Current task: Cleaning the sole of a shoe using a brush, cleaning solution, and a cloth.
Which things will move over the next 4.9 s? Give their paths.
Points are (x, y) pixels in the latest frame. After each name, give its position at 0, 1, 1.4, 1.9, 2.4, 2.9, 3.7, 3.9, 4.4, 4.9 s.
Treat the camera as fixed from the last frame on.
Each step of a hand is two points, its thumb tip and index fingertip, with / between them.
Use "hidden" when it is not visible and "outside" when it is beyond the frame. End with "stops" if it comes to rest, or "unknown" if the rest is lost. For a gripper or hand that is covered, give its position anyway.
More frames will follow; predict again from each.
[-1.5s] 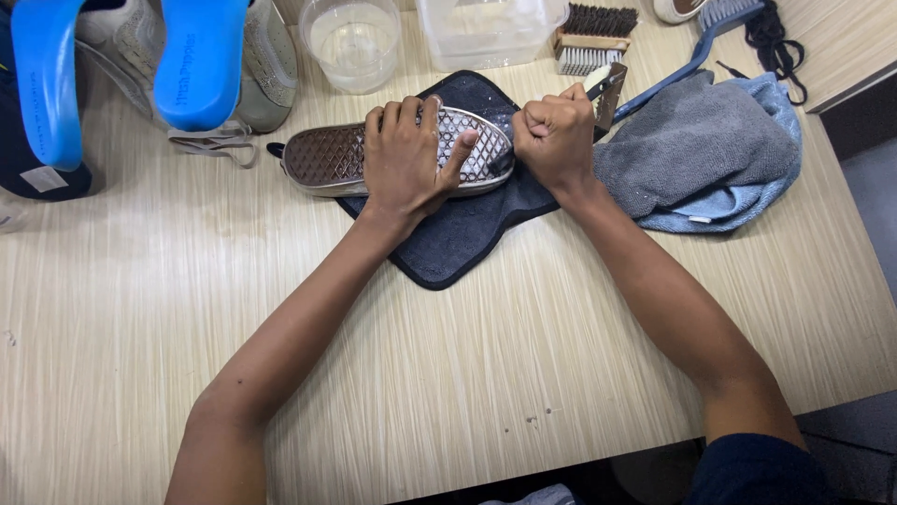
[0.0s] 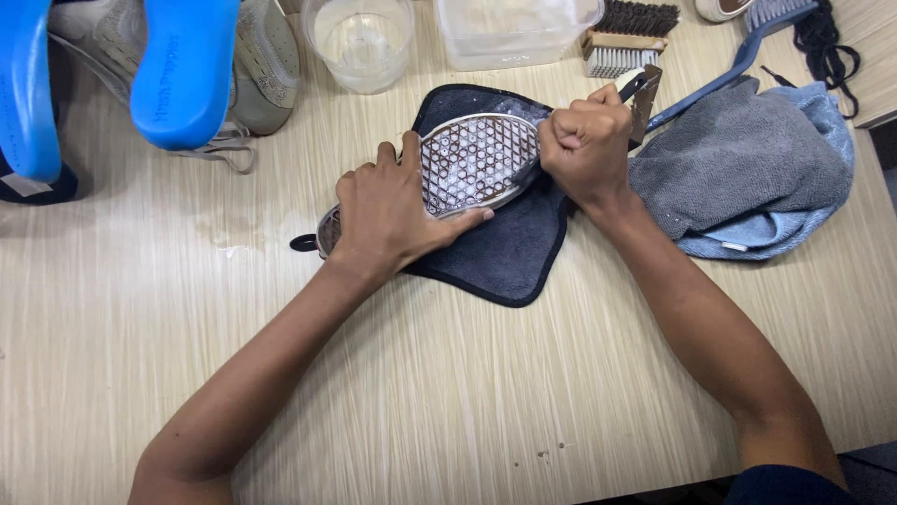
small black detailing brush: (582, 128) (589, 125) (569, 141) (594, 73) outside (576, 134) (564, 154) (573, 146) (579, 156) (570, 159)
left hand: (494, 212)/(406, 132) (509, 201)/(466, 106) (507, 205)/(464, 106) (510, 205)/(465, 106) (509, 204)/(463, 102) (505, 203)/(445, 97) (472, 225)/(445, 108) (473, 216)/(442, 108) stops
right hand: (553, 119)/(564, 158) (562, 117)/(562, 152) (549, 124)/(556, 159) (578, 29)/(591, 60) outside (551, 102)/(568, 119) (534, 143)/(553, 175) (540, 137)/(551, 175) (545, 140)/(557, 179) (544, 139)/(564, 176)

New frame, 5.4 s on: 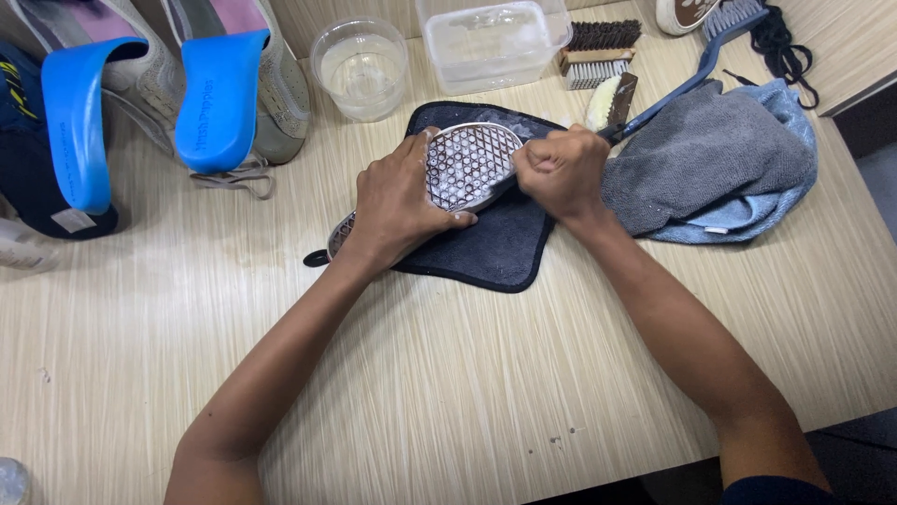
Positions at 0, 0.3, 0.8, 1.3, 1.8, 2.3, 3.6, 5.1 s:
small black detailing brush: (555, 159) (572, 144) (573, 150) (566, 136) (555, 140) (555, 139) (554, 96) (538, 122)
left hand: (473, 218)/(434, 128) (472, 218)/(435, 128) (474, 224)/(440, 127) (473, 224)/(461, 131) (484, 229)/(463, 130) (486, 230)/(457, 122) (484, 220)/(472, 125) (488, 212)/(461, 118)
right hand: (536, 141)/(555, 175) (538, 143)/(561, 174) (542, 138)/(567, 172) (549, 111)/(558, 151) (531, 110)/(547, 155) (523, 118)/(540, 158) (505, 85)/(519, 129) (495, 112)/(516, 150)

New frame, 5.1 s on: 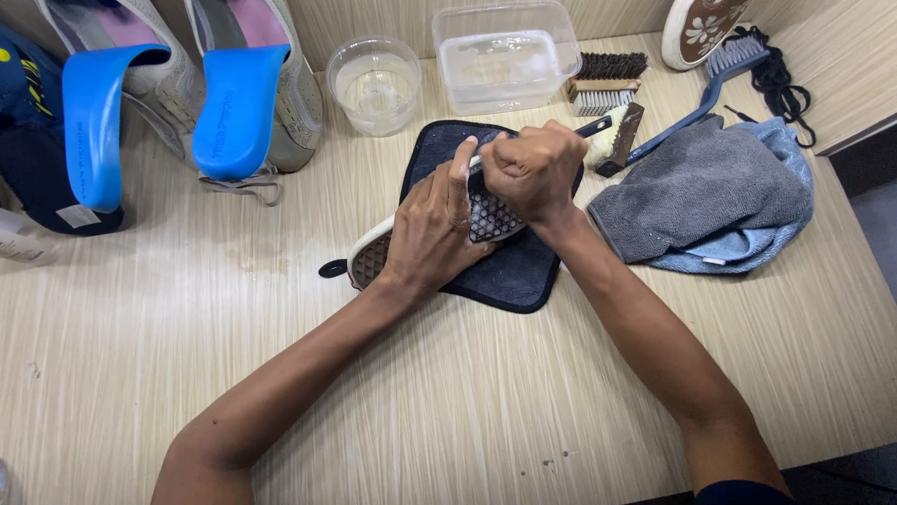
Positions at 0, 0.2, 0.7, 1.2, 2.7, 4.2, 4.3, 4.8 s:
small black detailing brush: (547, 146) (559, 135) (562, 134) (543, 151) (554, 144) (561, 163) (569, 161) (567, 169)
left hand: (493, 232)/(472, 139) (492, 238)/(477, 151) (495, 234)/(477, 140) (491, 235)/(472, 135) (497, 238)/(472, 139) (492, 243)/(478, 144) (493, 248)/(474, 153) (492, 243)/(469, 168)
right hand: (505, 134)/(524, 172) (512, 122)/(531, 163) (522, 121)/(549, 161) (504, 135)/(528, 173) (516, 127)/(538, 168) (538, 135)/(552, 178) (544, 134)/(558, 176) (549, 141)/(558, 182)

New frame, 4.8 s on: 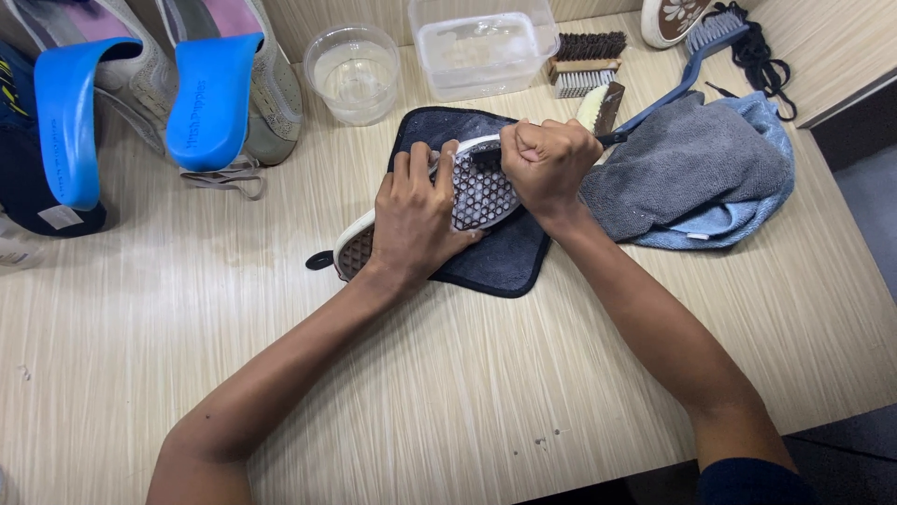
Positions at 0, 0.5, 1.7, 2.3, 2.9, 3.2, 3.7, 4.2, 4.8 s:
small black detailing brush: (549, 149) (572, 137) (549, 142) (508, 140) (512, 136) (519, 132) (506, 141) (523, 134) (534, 126)
left hand: (478, 226)/(451, 151) (476, 228)/(454, 153) (480, 226)/(439, 134) (483, 225)/(443, 115) (479, 223)/(443, 133) (476, 221)/(443, 132) (478, 223)/(443, 138) (479, 224)/(442, 138) (479, 222)/(447, 119)
right hand: (531, 121)/(541, 162) (550, 113)/(553, 157) (521, 118)/(525, 161) (465, 127)/(473, 167) (477, 122)/(482, 161) (478, 119)/(487, 160) (468, 129)/(481, 169) (481, 121)/(490, 162) (494, 106)/(504, 149)

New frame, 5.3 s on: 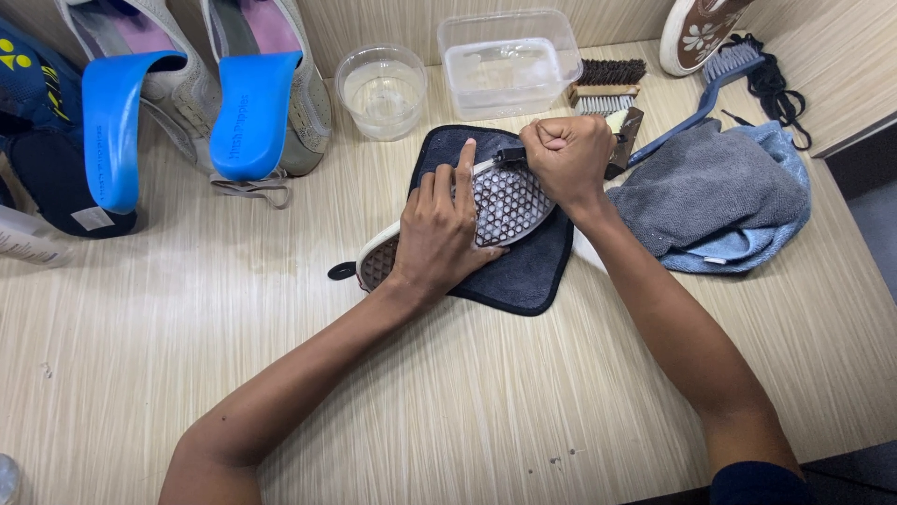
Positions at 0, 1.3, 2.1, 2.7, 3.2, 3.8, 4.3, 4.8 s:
sneaker with brown waffle sole: (454, 224) (449, 212) (447, 212) (441, 198) (440, 195) (445, 204) stops
small black detailing brush: (563, 149) (594, 74) (579, 70) (566, 148) (564, 163) (565, 141) (566, 145) (556, 182)
left hand: (501, 247)/(471, 140) (494, 248)/(460, 154) (496, 248)/(459, 154) (491, 225)/(439, 142) (490, 222)/(442, 144) (490, 231)/(456, 147) (494, 233)/(457, 148) (495, 230)/(450, 147)
right hand: (536, 121)/(557, 162) (581, 82)/(584, 61) (587, 75)/(572, 63) (529, 145)/(574, 167) (533, 156)/(574, 177) (532, 126)/(555, 166) (536, 121)/(562, 167) (531, 147)/(556, 193)

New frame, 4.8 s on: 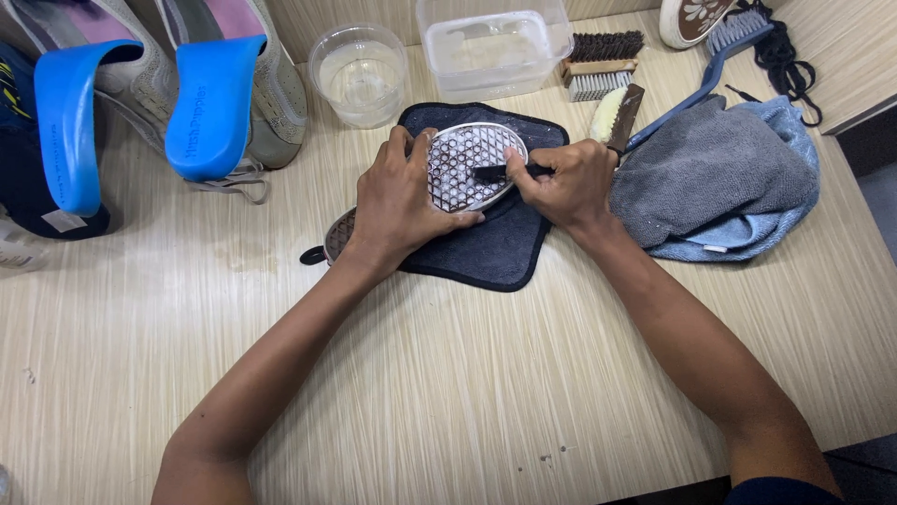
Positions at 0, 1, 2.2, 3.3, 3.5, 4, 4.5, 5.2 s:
sneaker with brown waffle sole: (428, 192) (421, 197) (421, 199) (396, 203) (396, 203) (393, 206) (394, 208) (411, 216)
small black detailing brush: (544, 168) (550, 172) (594, 153) (558, 157) (541, 179) (537, 178) (534, 171) (551, 157)
left hand: (479, 221)/(430, 134) (447, 232)/(429, 128) (448, 235)/(427, 134) (392, 261)/(424, 155) (394, 261)/(426, 156) (394, 263)/(426, 158) (398, 258)/(434, 158) (425, 265)/(452, 166)
right hand: (517, 131)/(544, 180) (525, 152)/(546, 187) (566, 149)/(576, 169) (533, 154)/(557, 179) (521, 169)/(547, 190) (519, 172)/(546, 190) (521, 168)/(534, 184) (531, 161)/(554, 177)

